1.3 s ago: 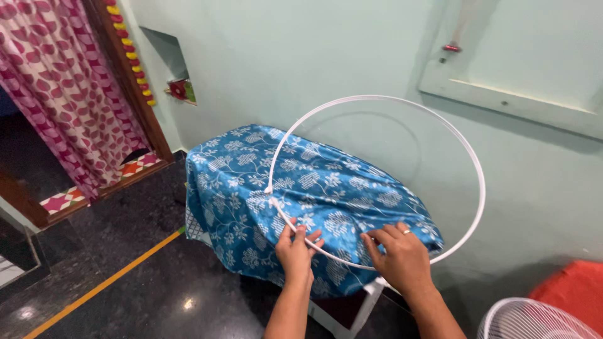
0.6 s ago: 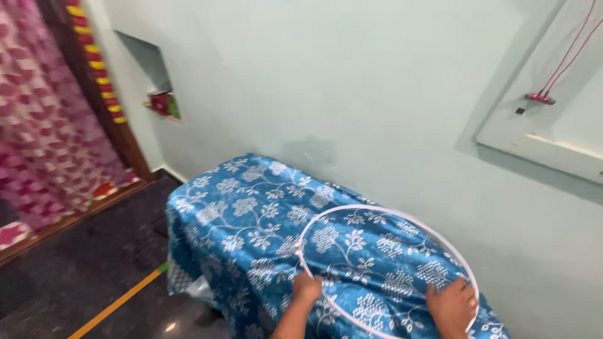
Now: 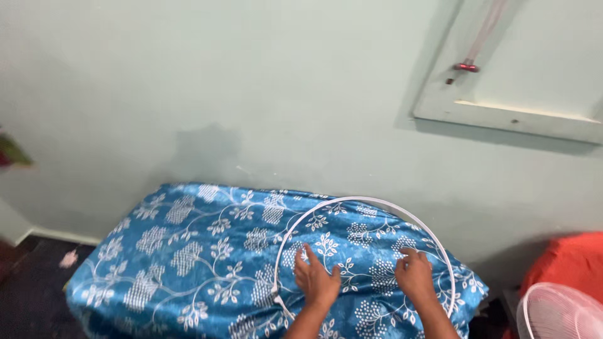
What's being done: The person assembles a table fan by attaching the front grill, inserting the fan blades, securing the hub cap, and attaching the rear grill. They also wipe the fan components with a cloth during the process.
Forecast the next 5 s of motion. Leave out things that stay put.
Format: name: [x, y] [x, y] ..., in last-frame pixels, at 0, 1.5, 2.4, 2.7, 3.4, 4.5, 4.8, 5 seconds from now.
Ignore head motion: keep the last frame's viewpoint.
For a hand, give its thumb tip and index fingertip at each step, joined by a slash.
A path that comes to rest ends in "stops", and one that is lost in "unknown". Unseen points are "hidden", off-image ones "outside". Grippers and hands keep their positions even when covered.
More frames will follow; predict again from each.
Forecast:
white wire front grill: [562, 315] [562, 315] outside outside outside outside outside outside
left hand: [337, 268]/[303, 246] outside outside/[530, 338] outside/[524, 338] outside outside outside outside
right hand: [400, 259]/[401, 251] outside outside outside outside outside outside outside

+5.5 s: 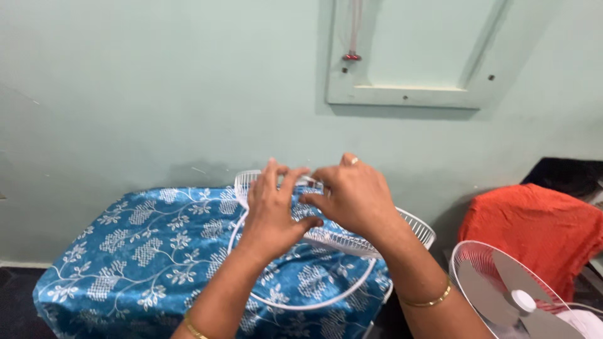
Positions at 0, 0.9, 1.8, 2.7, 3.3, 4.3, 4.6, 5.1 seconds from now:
white wire front grill: [334, 217] [311, 237] [310, 226] stops
round white hub cap: [523, 300] [523, 300] [523, 300] [523, 300] [523, 300] [527, 290] stops
left hand: [321, 224]/[307, 168] [272, 283]/[275, 275] [414, 300]/[413, 285] outside [537, 300]/[525, 280] [502, 318]/[504, 306] [508, 320]/[509, 303] [456, 321]/[438, 310]
right hand: [304, 201]/[317, 182] [273, 296]/[282, 280] [428, 293]/[422, 283] outside [547, 292]/[544, 291] [512, 295]/[517, 287] [521, 299]/[523, 286] [517, 296]/[529, 296]

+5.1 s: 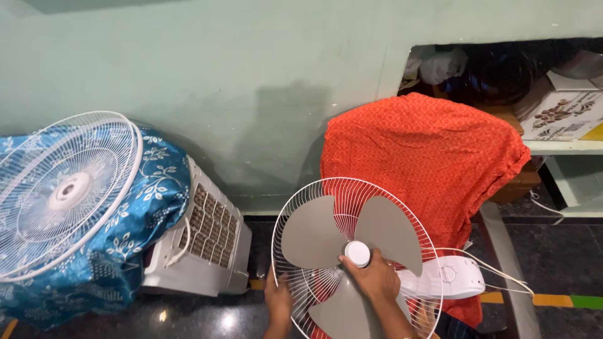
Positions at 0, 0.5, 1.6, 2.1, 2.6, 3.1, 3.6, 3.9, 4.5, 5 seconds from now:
white fan with grey blades and rear grill: [352, 262] [374, 263] outside outside outside outside outside outside outside outside
round white hub cap: [356, 253] [384, 259] hidden outside outside outside outside outside outside outside
left hand: [286, 279]/[275, 266] [297, 288]/[282, 253] outside outside outside outside outside outside outside outside
right hand: [340, 261]/[371, 256] [369, 267]/[388, 245] outside outside outside outside outside outside outside outside

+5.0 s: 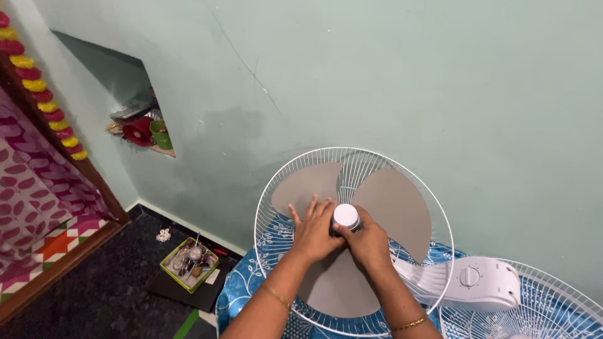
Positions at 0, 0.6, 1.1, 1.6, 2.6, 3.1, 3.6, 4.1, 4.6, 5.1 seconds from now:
round white hub cap: [346, 217] [344, 220] [342, 222] [343, 227] [343, 219] [337, 221] [343, 221] [341, 224] [336, 225] [364, 221]
right hand: [335, 227]/[353, 207] [333, 221]/[357, 215] [329, 226]/[351, 217] [334, 235]/[350, 217] [344, 228]/[345, 206] [339, 209]/[344, 211] [365, 216]/[364, 194] [338, 239]/[340, 211] [328, 244]/[334, 209] [348, 232]/[372, 208]

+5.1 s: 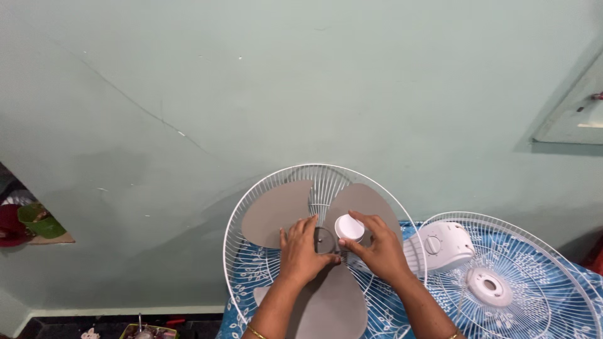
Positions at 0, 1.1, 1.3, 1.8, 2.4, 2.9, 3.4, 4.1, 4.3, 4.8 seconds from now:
white fan with grey blades and rear grill: [322, 247] [343, 232] [343, 232] [343, 232] [343, 232] [343, 232] [332, 234] stops
round white hub cap: [350, 227] [524, 252] [527, 271] [510, 301] stops
left hand: [339, 262]/[313, 215] [519, 290]/[516, 261] [522, 304]/[518, 281] [488, 322]/[474, 292] [509, 306]/[502, 279] [361, 242]/[348, 217] [336, 257]/[322, 217] [312, 252]/[309, 230] [305, 254]/[311, 241] [334, 286]/[318, 252]
right hand: [339, 244]/[350, 212] [506, 260]/[534, 243] [517, 280]/[533, 259] [510, 287]/[512, 274] [526, 262]/[520, 253] [390, 226]/[385, 216] [335, 251]/[326, 219] [326, 254]/[332, 220] [328, 255]/[331, 222] [329, 253]/[321, 216]

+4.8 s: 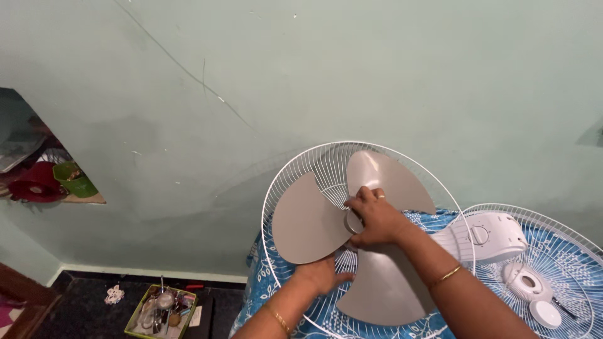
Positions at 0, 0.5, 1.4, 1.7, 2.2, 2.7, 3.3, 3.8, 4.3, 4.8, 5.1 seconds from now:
left hand: [353, 279]/[337, 241] [332, 281]/[346, 245] [349, 278]/[339, 271] [374, 247]/[357, 200] [370, 262]/[360, 197] [359, 273]/[358, 213] [374, 251]/[335, 217] [405, 231]/[394, 197] [547, 294]/[570, 252] [559, 311]/[589, 275] [535, 320]/[541, 286]
right hand: [352, 244]/[346, 204] [347, 240]/[351, 207] [396, 252]/[386, 240] [382, 255]/[375, 233] [374, 259]/[374, 242] [373, 250]/[373, 247] [375, 243]/[377, 213] [431, 236]/[426, 215] outside outside [586, 320]/[583, 306]

